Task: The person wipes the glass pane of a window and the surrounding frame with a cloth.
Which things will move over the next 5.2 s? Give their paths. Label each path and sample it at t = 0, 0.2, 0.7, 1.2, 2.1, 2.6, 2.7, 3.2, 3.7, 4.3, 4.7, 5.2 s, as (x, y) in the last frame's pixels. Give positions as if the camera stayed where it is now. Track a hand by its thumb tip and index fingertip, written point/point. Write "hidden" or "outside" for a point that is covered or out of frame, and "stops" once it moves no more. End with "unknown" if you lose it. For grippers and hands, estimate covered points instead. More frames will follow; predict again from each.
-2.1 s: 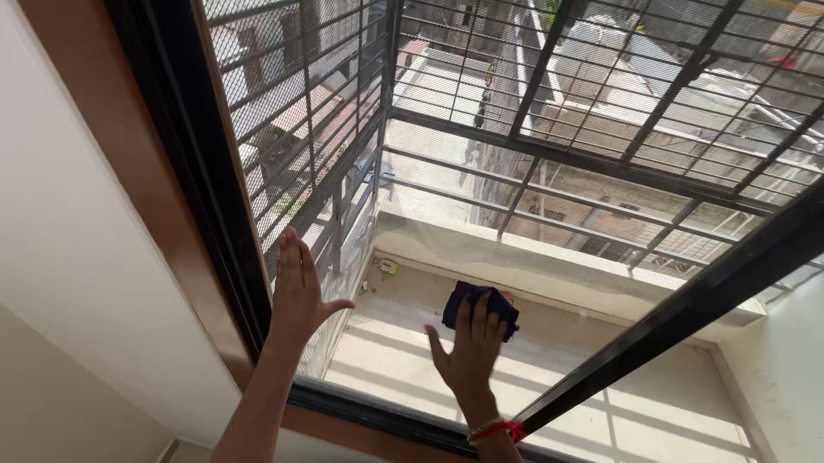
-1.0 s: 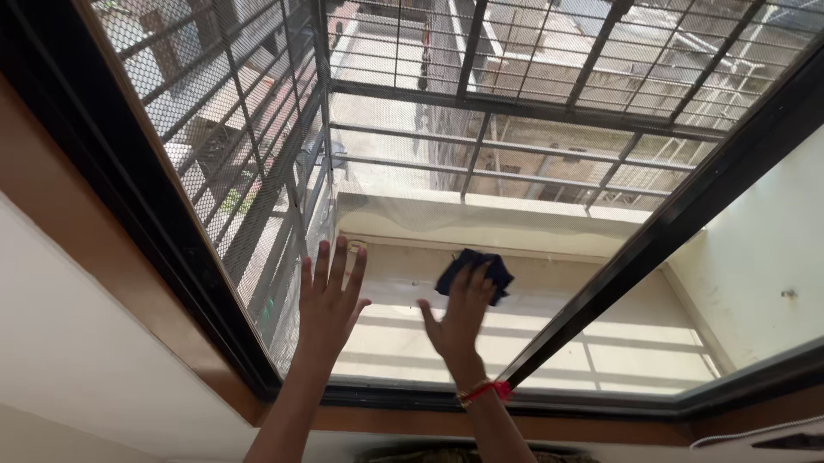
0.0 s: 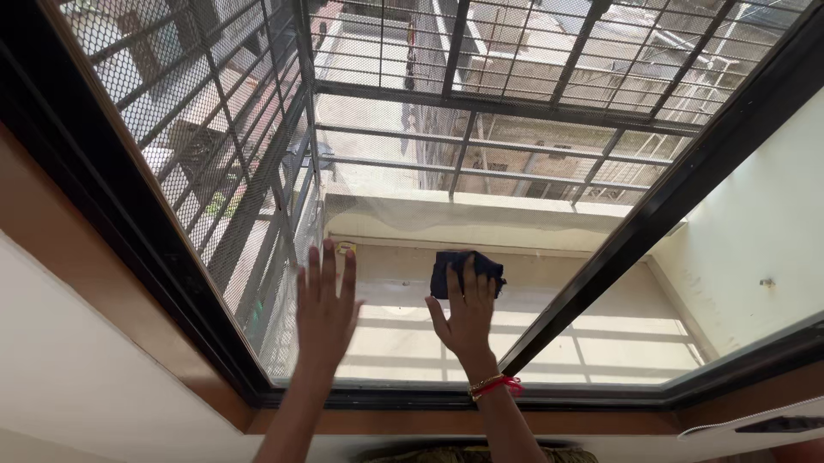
dark navy cloth: (466, 274) (470, 272) (469, 275) (478, 274) (473, 259) (504, 258) (505, 258) (512, 259) (506, 269) (510, 279) (529, 263) (526, 283)
left hand: (365, 302)/(348, 254) (427, 309)/(434, 283) (464, 293)/(472, 275) (489, 288)/(475, 268) (484, 285)/(511, 262) (507, 284)/(536, 265) (511, 283)/(538, 264) (515, 282)/(546, 264) (510, 290)/(536, 271) (518, 299)/(538, 276) (531, 287)/(557, 265) (532, 302)/(555, 281)
right hand: (425, 296)/(448, 266) (439, 292)/(458, 269) (457, 313)/(465, 294) (577, 296)/(590, 285) (575, 310)/(603, 271) (584, 281)/(606, 274) (589, 273)/(609, 274) (593, 266)/(612, 272) (599, 266)/(614, 271) (607, 265)/(616, 270) (633, 244)/(641, 248) (591, 297)/(606, 292)

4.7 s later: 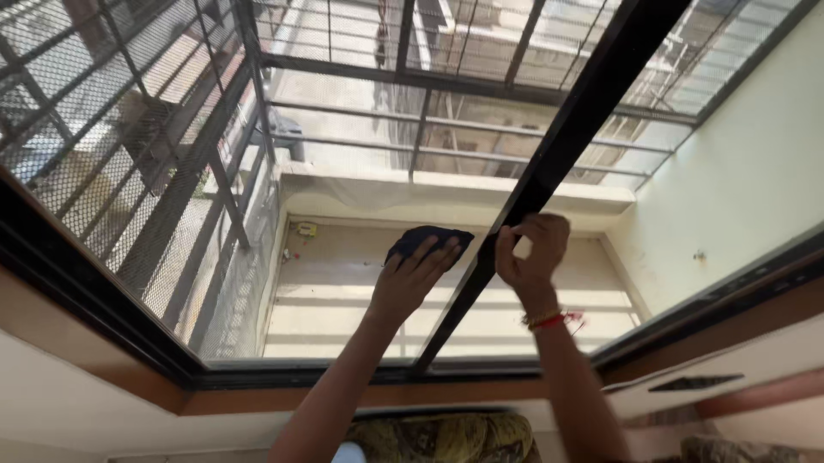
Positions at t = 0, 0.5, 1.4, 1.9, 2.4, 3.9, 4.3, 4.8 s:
dark navy cloth: (429, 246) (430, 266) (451, 252) (444, 251) (440, 251) (416, 268) (417, 273) (433, 273)
left hand: (432, 269)/(454, 248) (437, 284)/(456, 263) (460, 269)/(479, 247) (451, 270)/(473, 250) (444, 276)/(468, 255) (427, 284)/(445, 264) (428, 286)/(447, 268) (442, 288)/(462, 269)
right hand: (505, 227)/(513, 231) (482, 279)/(497, 274) (493, 282)/(503, 277) (487, 286)/(501, 280) (484, 288)/(502, 281) stops

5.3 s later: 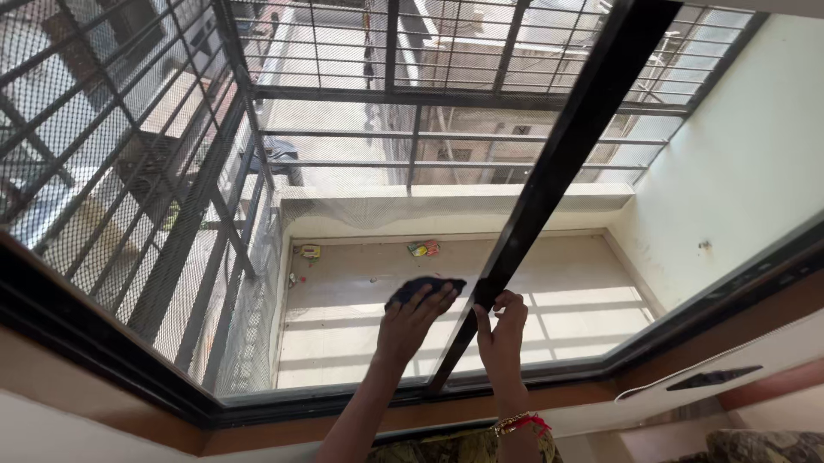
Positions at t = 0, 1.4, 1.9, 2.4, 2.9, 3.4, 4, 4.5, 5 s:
dark navy cloth: (425, 293) (423, 278) (408, 272) (402, 259) (323, 262) (253, 263) (179, 272) (182, 278) (141, 283)
left hand: (429, 310)/(451, 290) (202, 323)/(201, 287) (82, 311)/(99, 270) (48, 297)/(45, 266) (37, 297)/(32, 266) (26, 301)/(17, 271) (25, 295)/(20, 267) (22, 295)/(13, 264) (13, 295)/(8, 266)
right hand: (474, 306)/(494, 299) (383, 287)/(419, 265) (375, 288)/(395, 262) (368, 278)/(386, 251) (301, 287)/(298, 263) (238, 285)/(227, 262) (170, 294)/(140, 279) (176, 296)/(142, 281) (131, 301)/(93, 284)

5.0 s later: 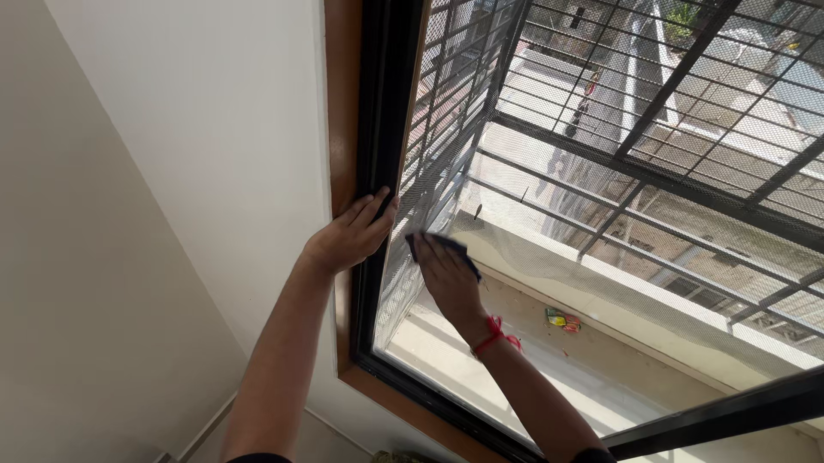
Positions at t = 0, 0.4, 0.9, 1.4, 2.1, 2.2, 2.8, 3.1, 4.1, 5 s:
dark navy cloth: (444, 255) (430, 261) (420, 263) (442, 269) (459, 264) (459, 263) (457, 259) (451, 255) (528, 275) (514, 275)
left hand: (381, 224)/(390, 204) (382, 223)/(390, 201) (382, 221)/(390, 201) (382, 218)/(389, 199) (382, 220)/(389, 201) (382, 219)/(390, 200) (383, 214)/(384, 197) (387, 224)/(386, 203) (383, 215)/(394, 197) (398, 222)/(399, 190)
right hand: (428, 264)/(419, 240) (415, 268)/(405, 249) (408, 272)/(395, 252) (430, 279)/(417, 257) (438, 273)/(433, 253) (436, 272)/(433, 251) (434, 266)/(430, 245) (433, 264)/(425, 242) (508, 282)/(505, 259) (498, 286)/(491, 263)

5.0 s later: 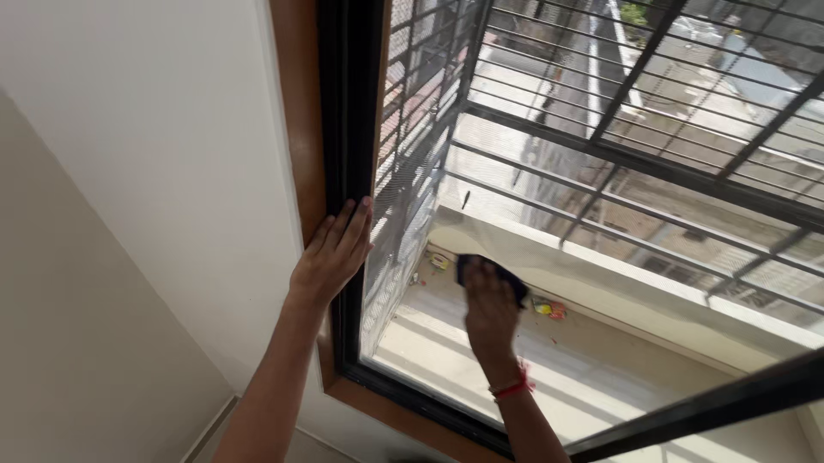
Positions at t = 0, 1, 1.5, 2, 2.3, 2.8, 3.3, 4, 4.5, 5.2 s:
dark navy cloth: (492, 279) (461, 270) (515, 300) (592, 339) (611, 348) (625, 349) (613, 348) (679, 380) (679, 380) (651, 364)
left hand: (369, 239)/(366, 206) (419, 279)/(408, 223) (430, 292)/(422, 236) (477, 328)/(473, 268) (484, 333)/(475, 270) (485, 331)/(475, 273) (511, 341)/(522, 293) stops
right hand: (478, 291)/(469, 269) (450, 286)/(445, 265) (491, 303)/(492, 286) (567, 332)/(583, 324) (596, 337)/(615, 339) (618, 353)/(626, 344) (606, 355)/(612, 344) (676, 377)/(690, 362) (674, 376)/(687, 359) (634, 368)/(644, 350)

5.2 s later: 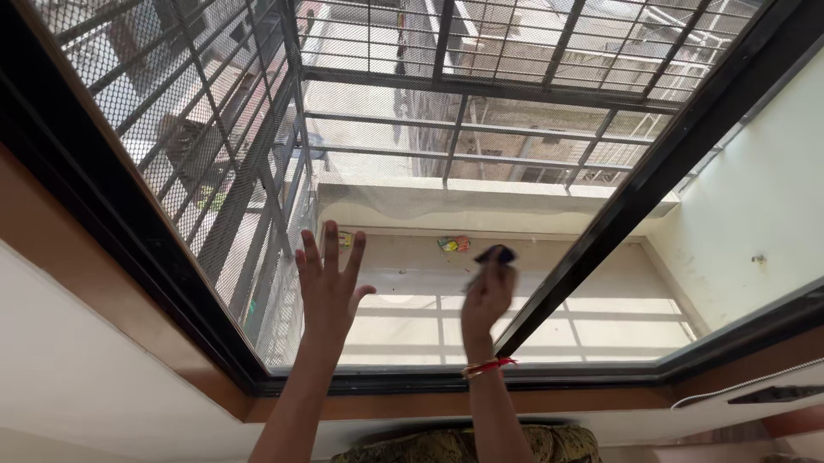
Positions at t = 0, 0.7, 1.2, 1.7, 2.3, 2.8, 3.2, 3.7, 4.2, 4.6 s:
dark navy cloth: (493, 260) (479, 262) (498, 278) (507, 274) (521, 272) (517, 276) (514, 271) (523, 275) (512, 278) (461, 268)
left hand: (376, 292)/(362, 234) (377, 296)/(361, 237) (378, 294)/(361, 240) (379, 292)/(361, 243) (376, 296)/(361, 244) (381, 293)/(365, 241) (389, 299)/(363, 250) (386, 303)/(361, 253) (381, 302)/(364, 253) (318, 304)/(319, 255)
right hand: (482, 268)/(484, 250) (476, 267)/(476, 253) (457, 294)/(494, 269) (468, 276)/(515, 263) (486, 279)/(521, 261) (484, 282)/(518, 266) (481, 281)/(514, 265) (492, 282)/(525, 265) (484, 285)/(508, 268) (481, 276)/(483, 266)

